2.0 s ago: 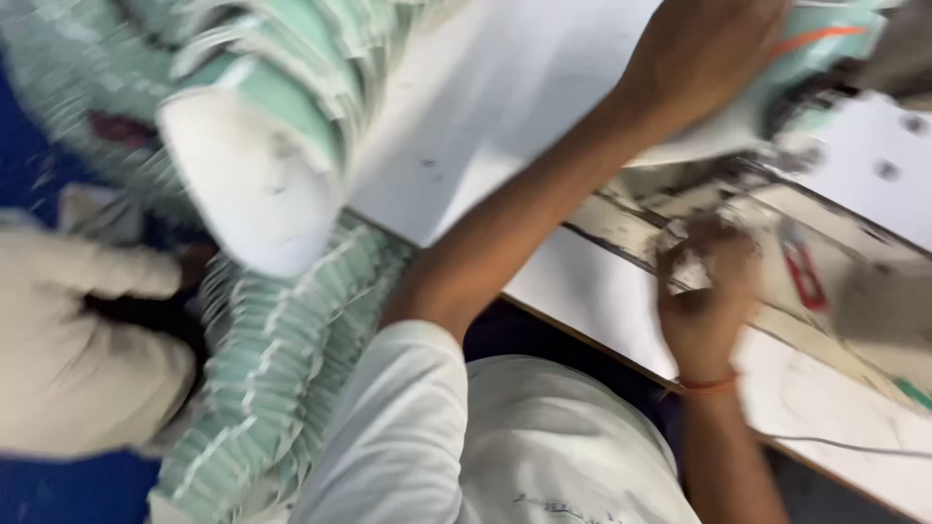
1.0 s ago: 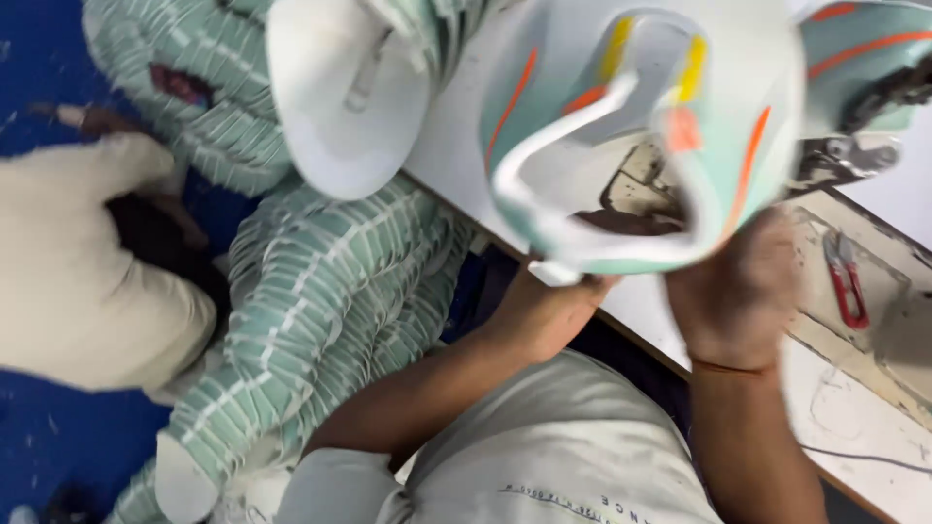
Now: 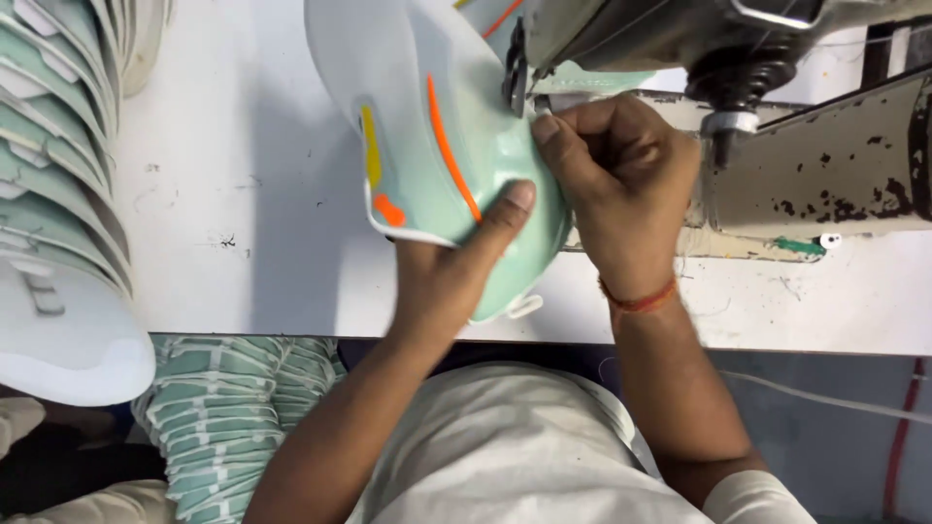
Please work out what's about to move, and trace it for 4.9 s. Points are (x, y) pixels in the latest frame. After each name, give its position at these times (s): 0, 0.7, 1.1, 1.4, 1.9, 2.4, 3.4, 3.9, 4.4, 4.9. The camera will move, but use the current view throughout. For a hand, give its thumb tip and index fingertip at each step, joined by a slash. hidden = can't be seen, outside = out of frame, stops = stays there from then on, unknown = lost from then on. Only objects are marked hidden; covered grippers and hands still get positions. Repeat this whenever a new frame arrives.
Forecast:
mint green shoe upper with orange stripe: (444, 146) (432, 122) (423, 117) (441, 126) (447, 82) (453, 101) (446, 122) (448, 66) stops
mint green shoe upper with orange stripe: hidden hidden hidden hidden hidden hidden hidden outside outside (97, 352)
left hand: (518, 187)/(488, 132) (469, 147)/(454, 82) (465, 143)/(460, 92) (456, 153)/(440, 115) (461, 109)/(445, 97) (449, 6)/(437, 13) (460, 16)/outside outside outside (214, 457)/(192, 404)
right hand: (547, 122)/(555, 132) (514, 193)/(542, 190) (577, 112)/(564, 79) outside (520, 152)/(497, 170) (508, 180)/(493, 175) (861, 217)/(868, 206) (706, 183)/(712, 185) (427, 313)/(433, 306) (328, 334)/(304, 209)

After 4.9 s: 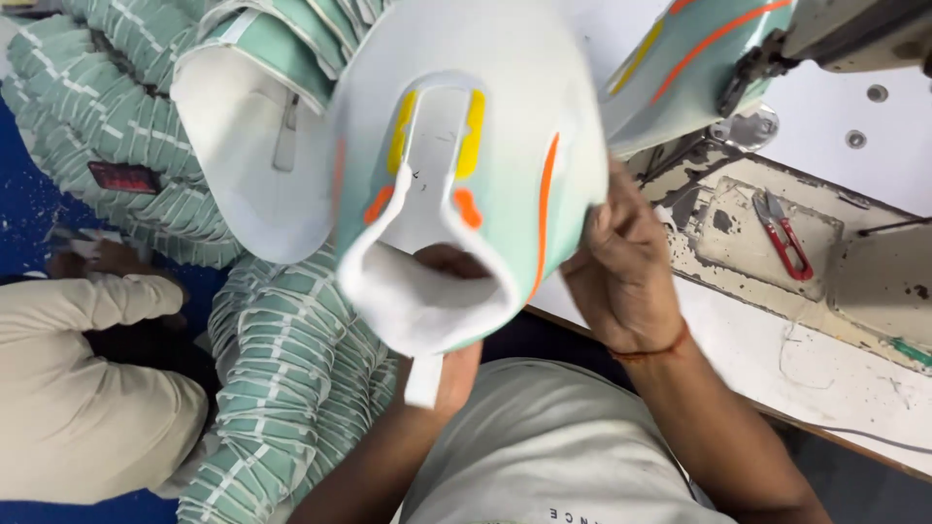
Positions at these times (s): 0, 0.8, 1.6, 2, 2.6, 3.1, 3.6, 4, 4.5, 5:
mint green shoe upper with orange stripe: (466, 167) (615, 209) (648, 144) (639, 144) (660, 127) (651, 124) (640, 140) (642, 160) (628, 160) hidden
left hand: (426, 300)/(415, 261) (672, 349)/(662, 288) (675, 148)/(672, 121) (667, 151)/(666, 119) (670, 205)/(656, 148) (669, 120)/(645, 123) (673, 19)/(664, 23) (664, 118)/(685, 67) (705, 55)/(714, 22) unknown
right hand: (595, 212)/(566, 144) (695, 275)/(693, 263) (695, 199)/(675, 208) (737, 192)/(717, 200) (791, 92)/(763, 96) (693, 185)/(677, 183) (676, 190)/(660, 194) (695, 187)/(675, 191) (928, 324)/outside outside

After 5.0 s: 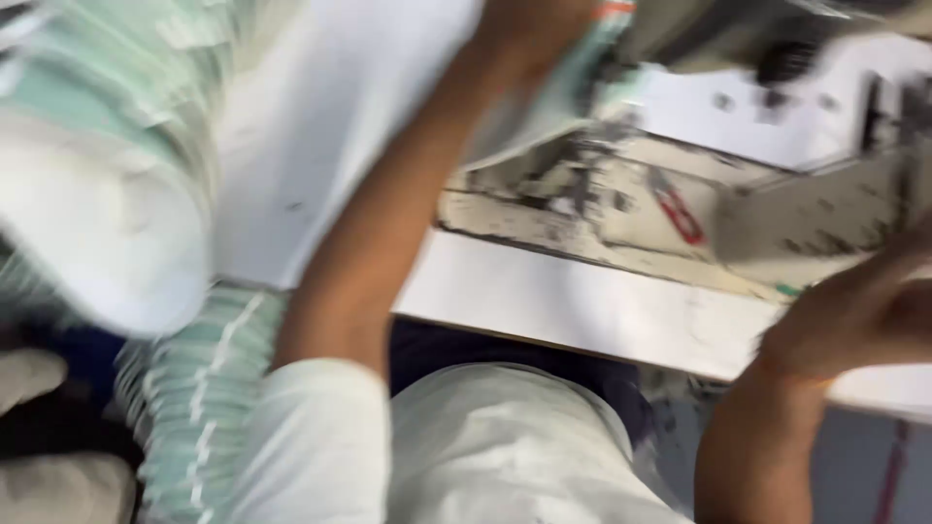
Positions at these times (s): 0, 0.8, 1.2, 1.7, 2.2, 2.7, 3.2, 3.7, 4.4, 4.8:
mint green shoe upper with orange stripe: (102, 218) (416, 181) (489, 258) (554, 164) (547, 161) (557, 154) (534, 159) (534, 148) (556, 132) (561, 128)
right hand: (852, 252)/(852, 253) (505, 284)/(484, 281) (548, 317)/(563, 306) (633, 170)/(635, 172) (617, 157)/(625, 172) (788, 221)/(824, 214) outside (667, 80)/(670, 69) (601, 190)/(582, 192) (593, 199)/(575, 205)

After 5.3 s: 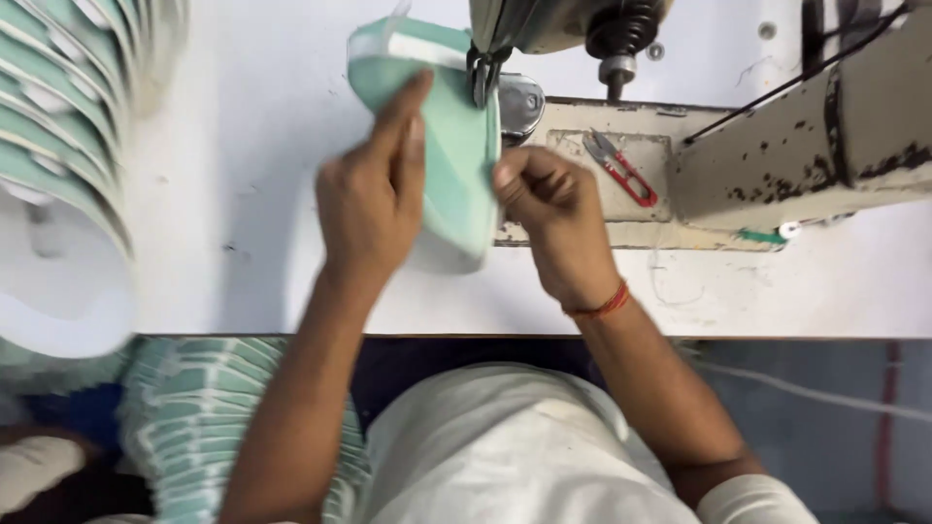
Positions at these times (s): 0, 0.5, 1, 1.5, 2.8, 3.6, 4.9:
mint green shoe upper with orange stripe: (444, 146) (442, 143) (435, 170) (453, 88) (453, 88) (453, 88) hidden
mint green shoe upper with orange stripe: hidden hidden hidden outside (431, 297) (440, 185) (439, 151)
left hand: (418, 134)/(417, 78) (438, 79)/(418, 24) (436, 41)/outside (289, 89)/(244, 90) (506, 405)/(498, 338) (471, 178)/(466, 137) (462, 186)/(450, 152)
right hand: (496, 175)/(483, 178) (488, 159)/(481, 175) (478, 181)/(481, 198) (427, 308)/(428, 296) (494, 302)/(487, 290) (503, 215)/(532, 204) outside

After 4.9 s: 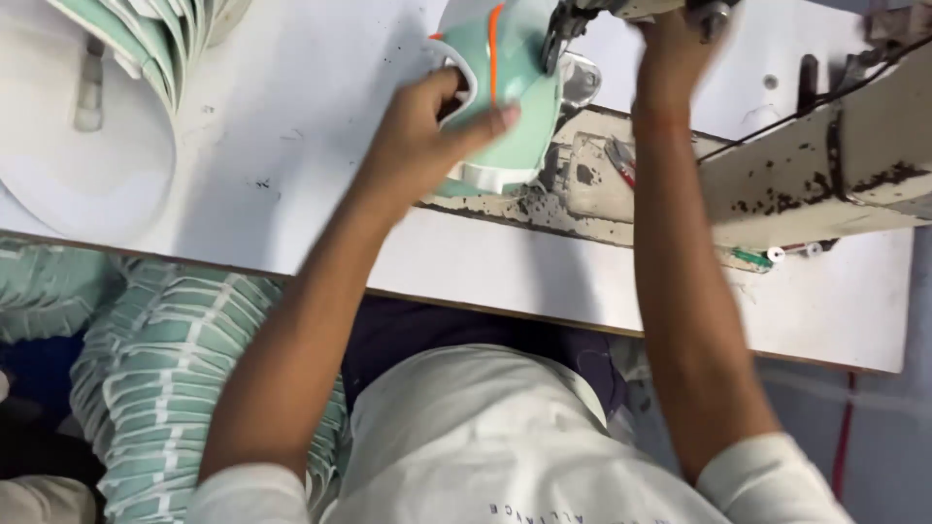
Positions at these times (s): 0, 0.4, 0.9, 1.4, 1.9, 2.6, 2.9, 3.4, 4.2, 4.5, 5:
mint green shoe upper with orange stripe: (498, 95) (492, 85) (500, 85) (514, 109) (509, 115) (555, 59) (552, 67) (552, 67) (552, 67) (552, 67) hidden
mint green shoe upper with orange stripe: hidden hidden hidden hidden hidden hidden (85, 168) (308, 275) (521, 178) (526, 148) (526, 147)
left hand: (517, 124)/(502, 103) (503, 83)/(486, 82) (511, 1)/(491, 2) (515, 65)/(520, 16) outside (439, 25)/outside (237, 207)/(130, 166) (208, 335)/(275, 278) (604, 259)/(573, 208) (583, 172)/(560, 129) (564, 136)/(559, 112)
right hand: outside (532, 135)/(514, 128) (531, 162)/(519, 161) (539, 166)/(527, 171) (741, 191)/(754, 177) (704, 179)/(719, 171) (506, 291)/(515, 290) (438, 304)/(445, 190) (603, 191)/(595, 189) (607, 143)/(615, 156) (581, 184)/(609, 180)

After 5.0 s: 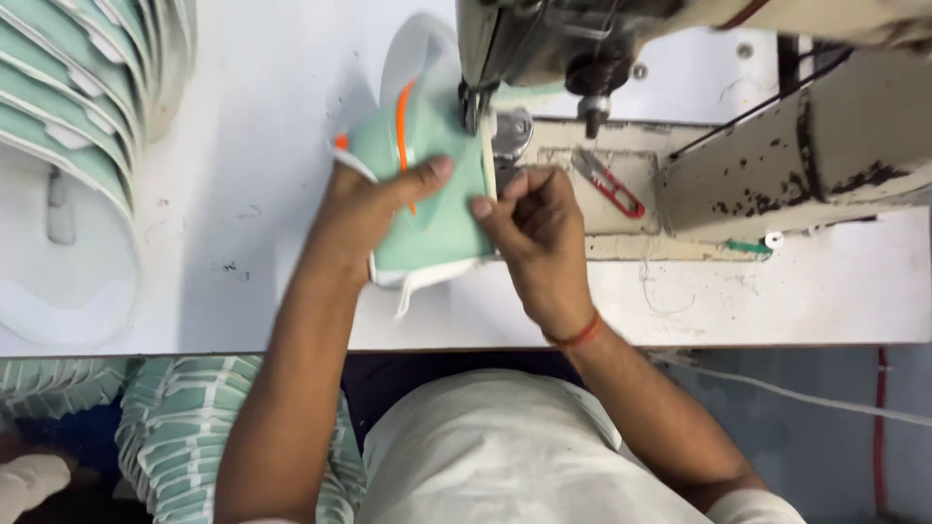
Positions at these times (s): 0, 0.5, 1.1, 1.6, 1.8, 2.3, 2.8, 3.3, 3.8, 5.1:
mint green shoe upper with orange stripe: (422, 175) (421, 158) (436, 139) (441, 162) (445, 144) (445, 154) (439, 140) (423, 146) (455, 89) (455, 89)
mint green shoe upper with orange stripe: hidden hidden hidden hidden hidden hidden hidden hidden (32, 261) (444, 206)
left hand: (444, 163)/(445, 135) (440, 155)/(437, 123) (449, 200)/(420, 163) (426, 137)/(422, 140) (423, 93)/(423, 90) (420, 166)/(410, 109) (436, 72)/(428, 23) (470, 37)/outside (182, 272)/(87, 247) (523, 267)/(501, 228)
right hand: (481, 203)/(509, 194) (531, 132)/(521, 93) (583, 123)/(557, 146) (491, 172)/(474, 180) (491, 178)/(475, 180) (480, 211)/(471, 206) (448, 221)/(457, 202) (436, 213)/(450, 228) (422, 375)/(407, 349) (520, 192)/(526, 197)

